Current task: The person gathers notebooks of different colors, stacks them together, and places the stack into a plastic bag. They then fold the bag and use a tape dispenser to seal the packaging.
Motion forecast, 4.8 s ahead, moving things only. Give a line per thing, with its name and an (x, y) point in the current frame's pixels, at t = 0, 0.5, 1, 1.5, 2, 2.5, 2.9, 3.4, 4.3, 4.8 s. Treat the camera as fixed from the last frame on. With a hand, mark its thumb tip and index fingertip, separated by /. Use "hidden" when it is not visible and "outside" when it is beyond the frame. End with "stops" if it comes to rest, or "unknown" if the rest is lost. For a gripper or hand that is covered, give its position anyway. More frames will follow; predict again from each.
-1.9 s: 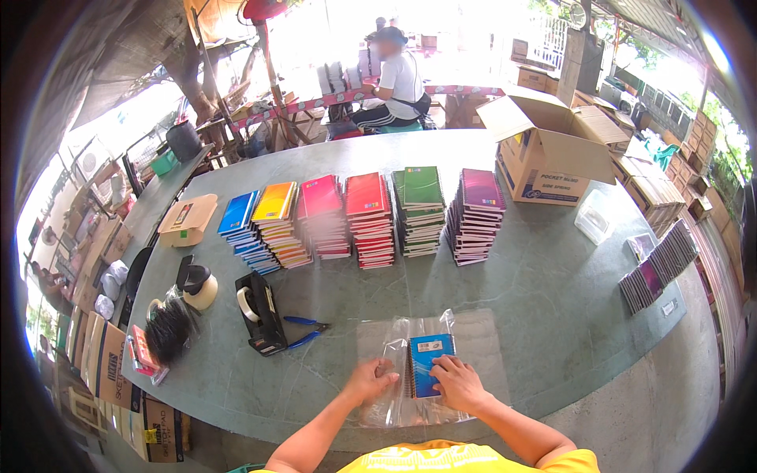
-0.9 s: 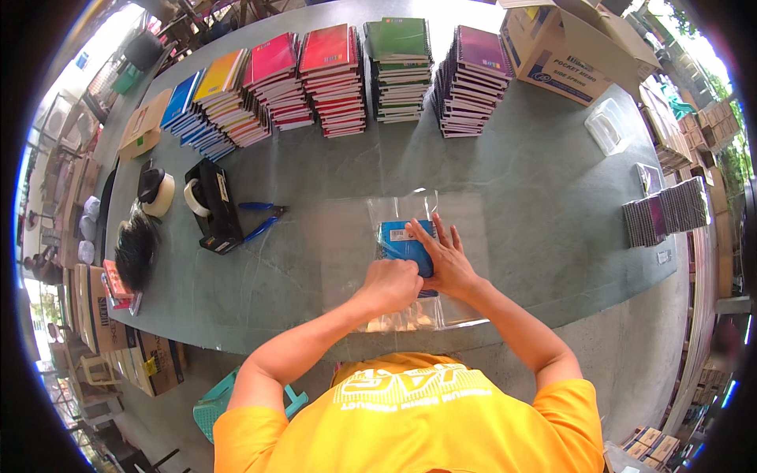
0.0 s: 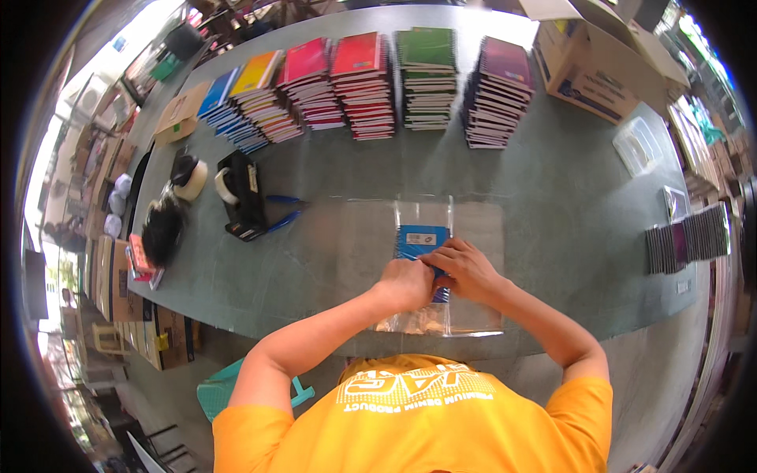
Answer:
stack of spiral notebooks with blue cover: (422, 257) (433, 257) (436, 258) (430, 259) (429, 265) (430, 258) (449, 249) (452, 251) (438, 242) (441, 235)
clear plastic bag: (422, 265) (433, 261) (436, 262) (429, 262) (428, 267) (429, 261) (449, 249) (452, 251) (438, 242) (441, 235)
left hand: (434, 286)/(419, 286) (235, 206)/(242, 218) (242, 228)/(248, 233) (402, 239)/(392, 237) (435, 254)/(428, 235) (418, 252)/(402, 232) (443, 282)/(440, 229) (428, 277)/(454, 255) (394, 254)/(428, 248) (425, 222)/(434, 214)
right hand: (438, 285)/(425, 262) (434, 269)/(438, 262) (438, 275)/(443, 250) (427, 277)/(446, 227) (424, 278)/(447, 225) (440, 263)/(457, 240) (445, 273)/(474, 232) (463, 279)/(474, 261) (423, 263)/(423, 246) (426, 245)/(428, 238)

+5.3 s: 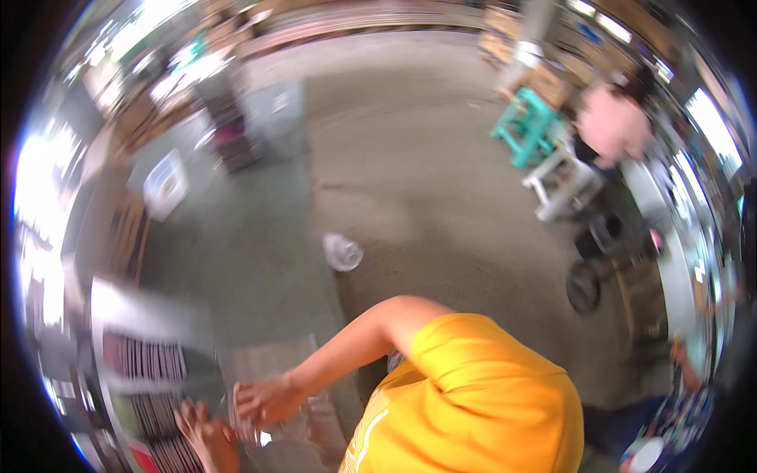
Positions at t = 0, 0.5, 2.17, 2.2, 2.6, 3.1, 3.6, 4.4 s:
stack of spiral notebooks with blue cover: (246, 416) (252, 408) (270, 398) (269, 396) (264, 406) (266, 406) (268, 426) (266, 430)
clear plastic bag: (246, 416) (252, 408) (270, 398) (269, 396) (264, 406) (266, 406) (268, 426) (266, 430)
left hand: (225, 433)/(219, 418) (270, 405)/(229, 408) outside outside outside (285, 405)/(297, 410) (307, 387)/(290, 380) (235, 435)/(249, 433)
right hand: (264, 423)/(253, 423) (264, 412)/(266, 400) (264, 375)/(254, 384) (263, 374)/(252, 383) (270, 385)/(237, 389) (273, 406)/(235, 407) (262, 417)/(218, 421) (240, 421)/(245, 424)

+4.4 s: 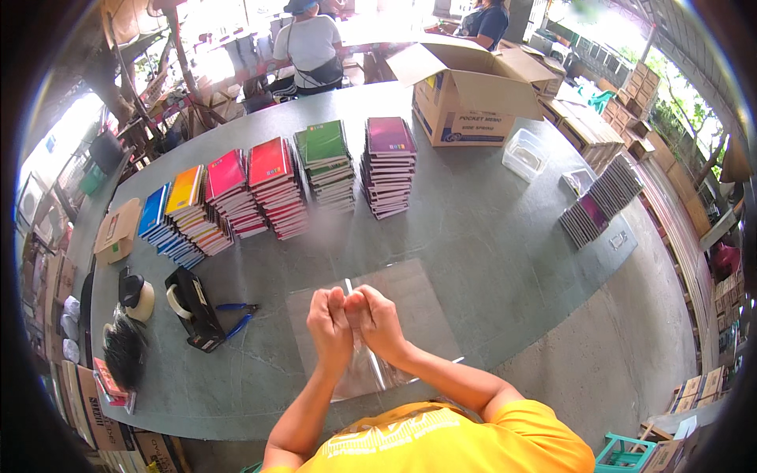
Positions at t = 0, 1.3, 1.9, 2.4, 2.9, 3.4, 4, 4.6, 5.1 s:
stack of spiral notebooks with blue cover: (352, 325) (363, 320) (367, 327) (368, 321) (358, 318) (356, 322) (359, 320) (360, 310) (366, 322)
clear plastic bag: (352, 325) (362, 317) (367, 327) (368, 321) (358, 316) (356, 322) (359, 320) (360, 310) (366, 322)
left hand: (335, 290)/(338, 303) (345, 302)/(343, 278) (350, 328)/(351, 328) (351, 324)/(354, 320) (334, 336)/(337, 321) (371, 352)/(346, 300) (364, 339)/(357, 321) (358, 324)/(347, 293) (353, 322)/(350, 318)
right hand: (354, 295)/(350, 300) (386, 339)/(374, 325) (380, 347)/(361, 331) (377, 345)/(359, 329) (382, 342)/(367, 330) (370, 336)/(370, 326) (376, 345)/(371, 327) (363, 316)/(371, 292) (370, 318)/(369, 312)

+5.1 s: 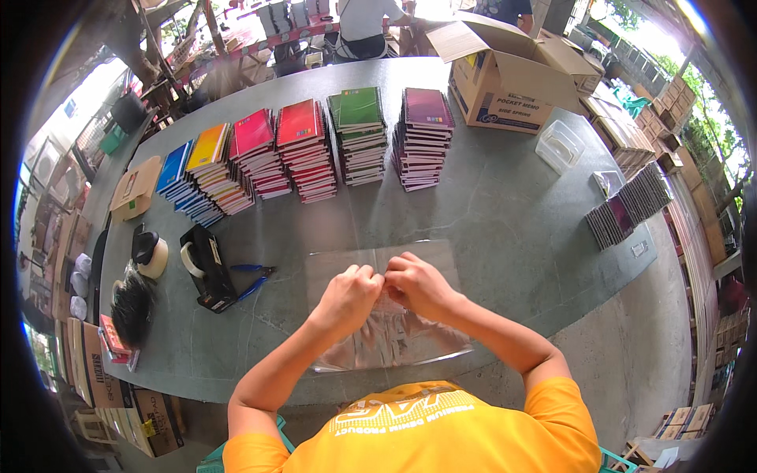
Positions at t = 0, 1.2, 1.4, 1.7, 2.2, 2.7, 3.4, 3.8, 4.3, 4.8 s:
stack of spiral notebooks with blue cover: (384, 296) (380, 295) (366, 298) (374, 295) (371, 295) (377, 293) (375, 269) (361, 259) (380, 293) (384, 286)
clear plastic bag: (384, 296) (380, 295) (366, 298) (374, 295) (371, 295) (377, 293) (375, 269) (361, 259) (380, 293) (384, 286)
left hand: (371, 295)/(369, 290) (276, 293)/(272, 290) (196, 282)/(200, 291) (208, 287)/(216, 295) (355, 313)/(362, 324) (308, 318)/(304, 323) (215, 288)/(226, 293) (201, 277)/(196, 286) (278, 256)/(272, 259) (389, 284)/(358, 287)
right hand: (389, 293)/(389, 286) (409, 305)/(381, 290) (398, 302)/(374, 291) (403, 297)/(381, 283) (392, 301)/(371, 272) (382, 296)/(373, 257) (391, 249)/(389, 247) (365, 252)/(363, 251) (378, 260)/(373, 257) (390, 255)/(370, 269)

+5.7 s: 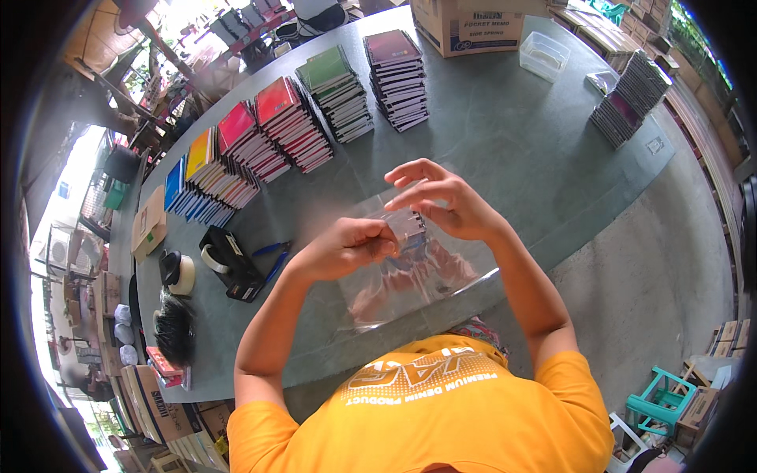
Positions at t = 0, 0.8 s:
left hand: (389, 249)/(389, 252) (393, 221)/(383, 229)
right hand: (409, 219)/(388, 207) (410, 223)/(422, 217)

